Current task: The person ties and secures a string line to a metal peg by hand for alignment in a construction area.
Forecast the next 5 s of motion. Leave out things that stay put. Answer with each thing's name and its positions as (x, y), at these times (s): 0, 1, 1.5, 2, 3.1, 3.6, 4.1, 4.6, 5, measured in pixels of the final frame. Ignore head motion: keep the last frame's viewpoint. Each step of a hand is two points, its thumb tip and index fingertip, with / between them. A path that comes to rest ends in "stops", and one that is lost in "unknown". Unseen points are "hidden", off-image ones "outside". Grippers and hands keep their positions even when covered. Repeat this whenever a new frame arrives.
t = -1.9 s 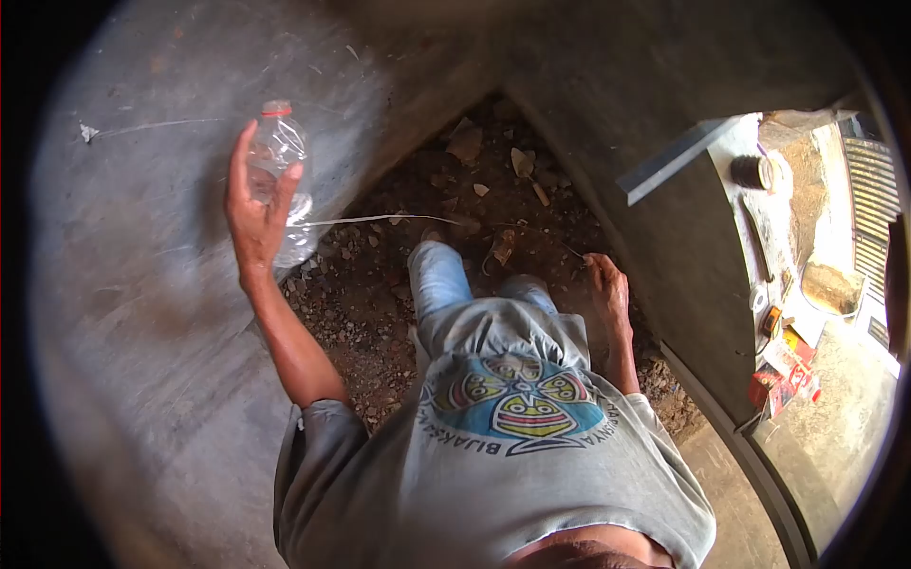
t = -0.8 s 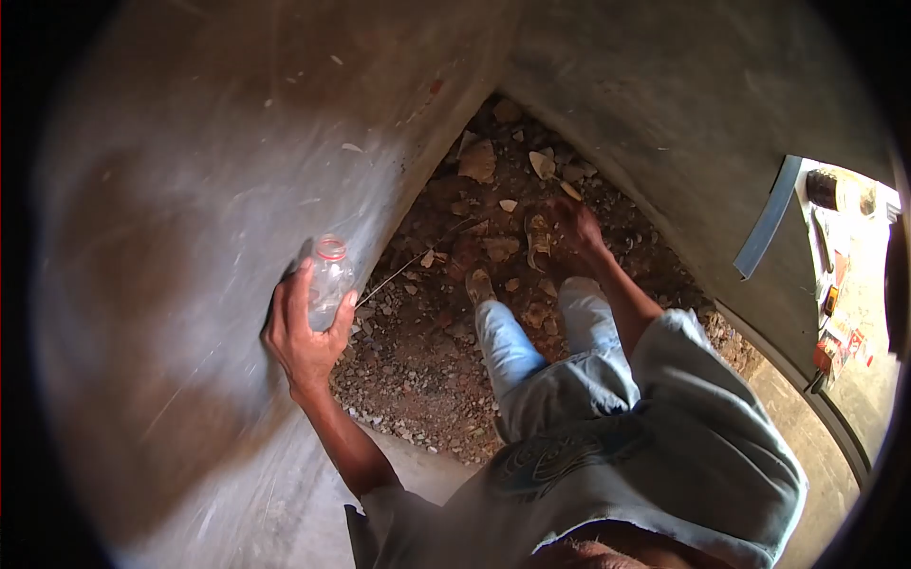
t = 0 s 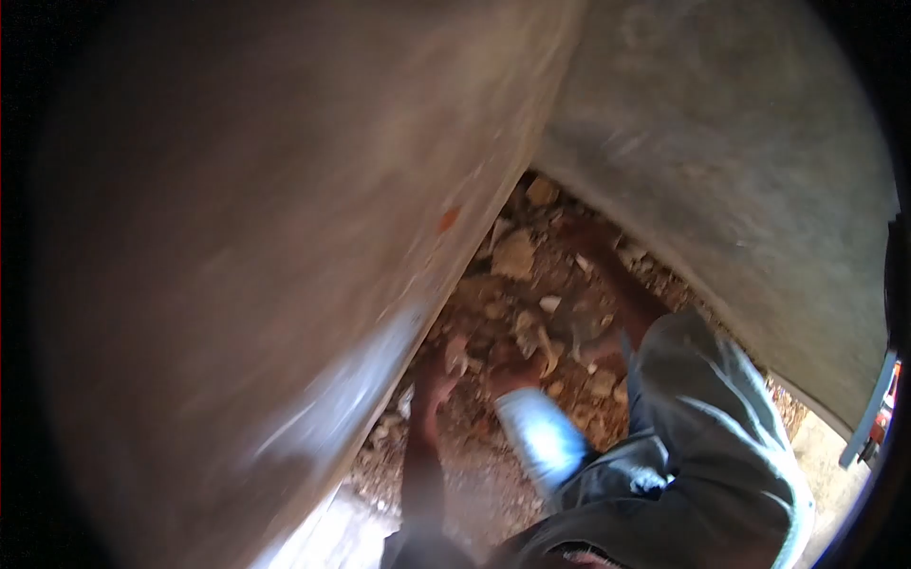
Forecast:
clear plastic bottle with red neck ring: (453, 356) (479, 305) stops
thin white string line: hidden hidden (521, 233) (519, 238) (534, 207) (544, 220) (541, 222) (537, 211) (534, 202)
left hand: (459, 358)/(452, 335) (514, 251)/(517, 248) (510, 253)/(506, 250) (519, 253)/(522, 252) (514, 238)/(516, 237) (530, 206)/(532, 203) (515, 216)/(520, 196) (520, 197)/(526, 198) (525, 202)/(527, 201)
right hand: (556, 216)/(558, 208) (515, 242)/(510, 238) (541, 216)/(533, 215) (529, 226)/(523, 225) (547, 221)/(545, 218) (560, 234)/(560, 232) (564, 241)/(564, 242) (522, 205)/(526, 185) (540, 202)/(539, 200)

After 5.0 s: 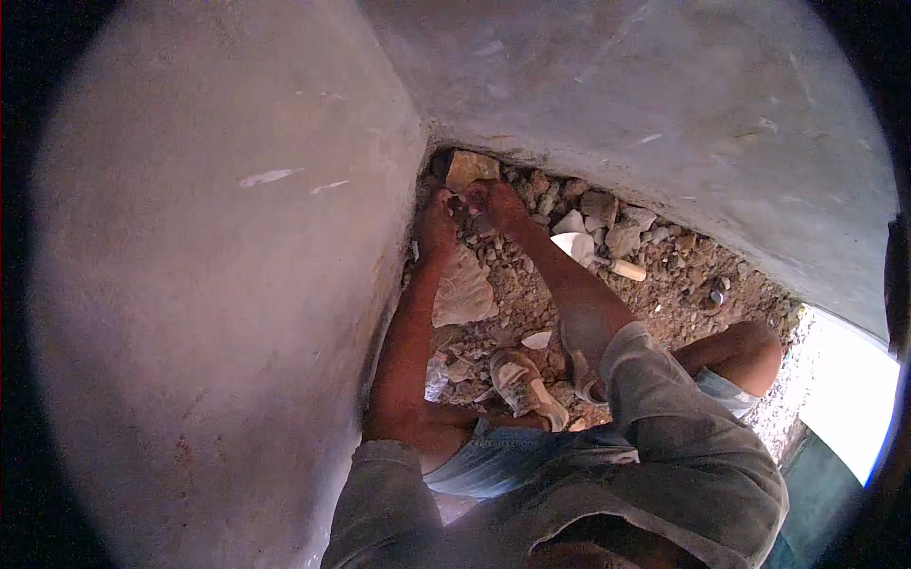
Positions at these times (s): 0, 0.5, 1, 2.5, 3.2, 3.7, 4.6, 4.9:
left hand: (446, 204)/(450, 199) (437, 192)/(438, 191) (436, 186)/(444, 189) (441, 190)/(441, 184) stops
right hand: (469, 196)/(467, 193) (473, 169)/(486, 165) (473, 203)/(480, 198) (442, 187)/(439, 191) (441, 188)/(445, 187) (447, 185)/(457, 197) (459, 197)/(455, 176) (455, 196)/(453, 179)

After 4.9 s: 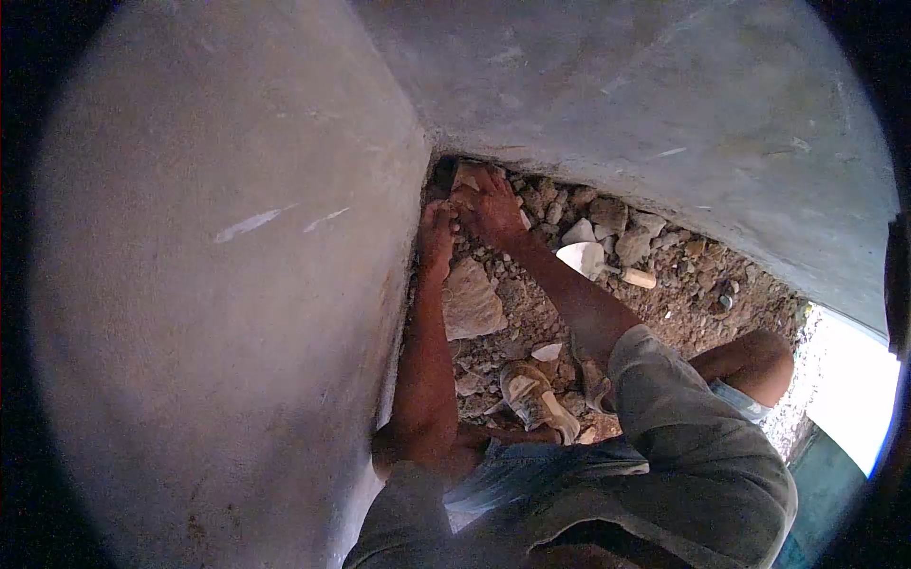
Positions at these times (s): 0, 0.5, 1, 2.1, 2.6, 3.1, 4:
left hand: (451, 206)/(447, 201) (446, 208)/(450, 206) (448, 207)/(450, 206) (447, 205)/(449, 203) (434, 209)/(427, 205) (429, 224)/(424, 215) (440, 236)/(440, 232)
right hand: (461, 208)/(458, 191) (460, 211)/(456, 192) (499, 217)/(485, 210) (464, 221)/(450, 206) (462, 204)/(460, 208) (471, 188)/(464, 192) (477, 210)/(473, 208)

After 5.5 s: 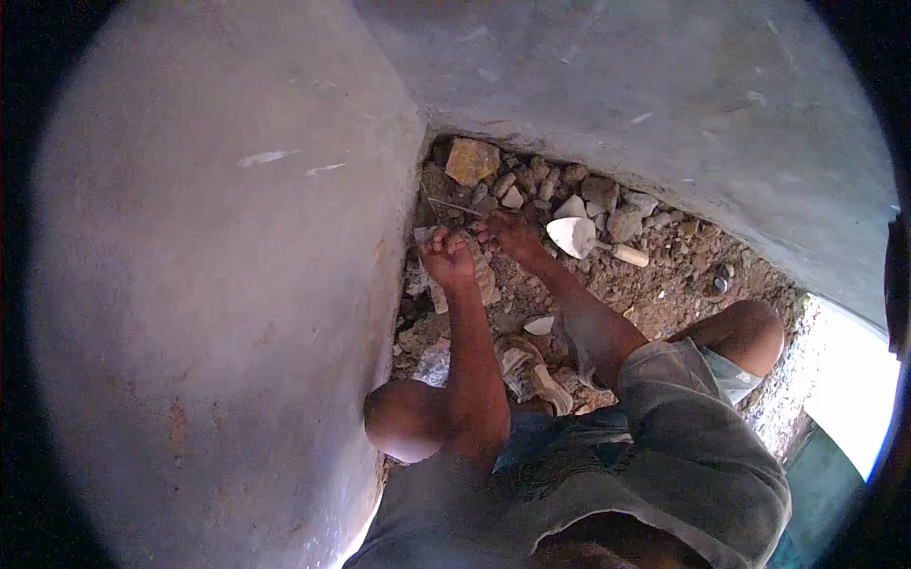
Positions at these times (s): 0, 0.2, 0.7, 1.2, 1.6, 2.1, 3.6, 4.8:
thin white string line: (453, 205) (448, 205) (440, 224) (432, 214) (462, 240) (429, 214) (426, 208) (430, 202)
pointed steel trowel with wooden handle: (589, 242) (589, 242) (589, 242) (589, 242) (589, 242) (587, 240) (497, 193) (494, 185)
left hand: (417, 241)/(431, 249) (404, 241)/(420, 245) (425, 220)/(441, 220) (439, 221)/(447, 221) (415, 239)/(424, 230) (412, 238)/(418, 236) (439, 210)/(433, 217) (437, 216)/(438, 215)
right hand: (481, 227)/(480, 226) (479, 225)/(478, 227) (467, 267)/(463, 251) (471, 275)/(465, 262) (549, 250)/(545, 228) (614, 261)/(619, 240) (526, 222)/(532, 199) (520, 211)/(520, 184)

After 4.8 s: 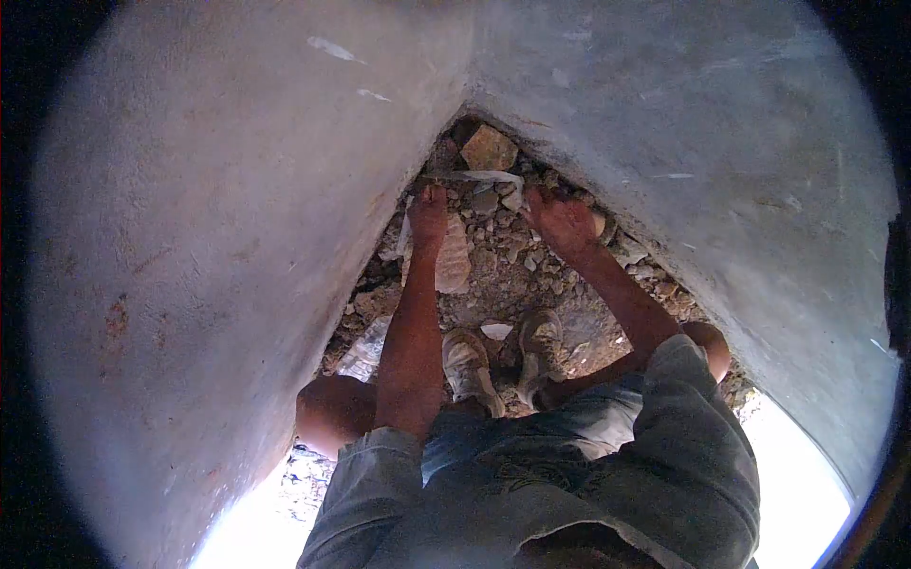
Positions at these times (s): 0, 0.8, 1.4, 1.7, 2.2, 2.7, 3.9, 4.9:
thin white string line: (434, 176) (438, 178) (439, 180) (437, 192) (462, 234) hidden hidden hidden
pointed steel trowel with wooden handle: (507, 182) (495, 178) (496, 179) (499, 197) (560, 243) (537, 244) (536, 246) outside
left hand: (436, 192)/(437, 191) (448, 187)/(450, 191) (451, 187)/(446, 195) (447, 217)/(440, 219) (465, 308)/(472, 308) (478, 357)/(481, 349) (363, 342)/(345, 316) unknown
right hand: (523, 216)/(531, 191) (527, 215)/(523, 190) (529, 212)/(520, 188) (534, 233)/(525, 208) (561, 274)/(570, 269) (478, 260)/(473, 247) (531, 311)/(549, 290) outside/(552, 566)

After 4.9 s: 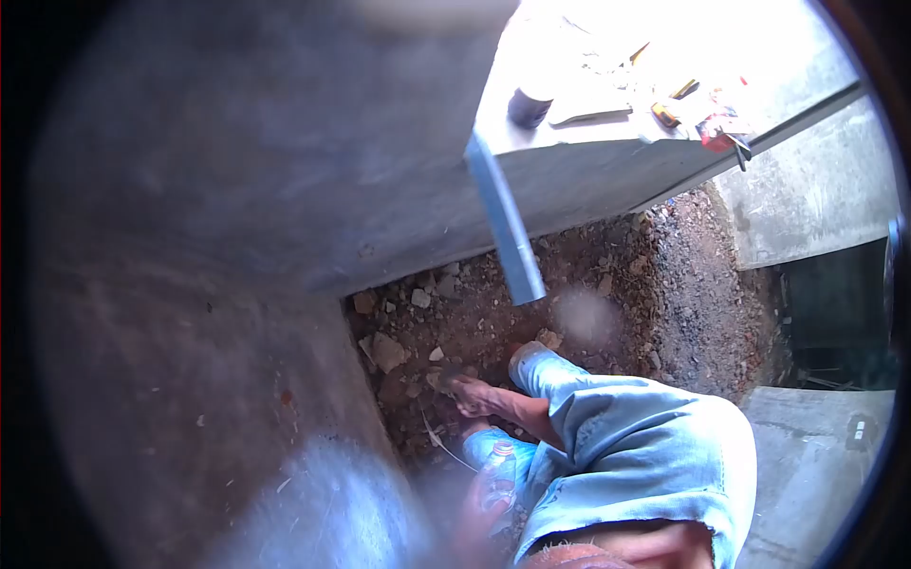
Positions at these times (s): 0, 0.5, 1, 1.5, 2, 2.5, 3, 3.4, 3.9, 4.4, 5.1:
clear plastic bottle with red neck ring: (497, 484) (608, 399) (639, 391) (616, 406) (614, 388) (624, 371) (596, 366) (538, 367) (561, 347) (563, 341) (566, 333)
pointed steel trowel with wooden handle: (446, 381) (641, 291) (749, 173) (643, 77) (652, 101) (647, 94) stops
cut-off plastic bottle cup of coffee: (530, 105) (530, 105) (530, 105) (530, 105) (530, 105) (530, 105) (530, 105) (526, 88) (678, 83) (852, 238) hidden
left hand: (497, 474)/(471, 448) (631, 424)/(604, 392) (661, 405)/(630, 394) (641, 420)/(606, 408) (636, 407)/(603, 387) (644, 390)/(615, 368) (621, 385)/(585, 372) (561, 390)/(522, 368) (581, 371)/(547, 344) (581, 354)/(551, 324) (580, 359)/(550, 327)
right hand: (454, 383)/(453, 382) (638, 321)/(635, 319) (748, 207)/(750, 181) (670, 114)/(660, 86) (657, 125)/(655, 106) (681, 144)/(693, 109) (566, 137)/(574, 69) (527, 118)/(530, 77) (672, 111)/(682, 56) (841, 228)/(856, 187) unknown

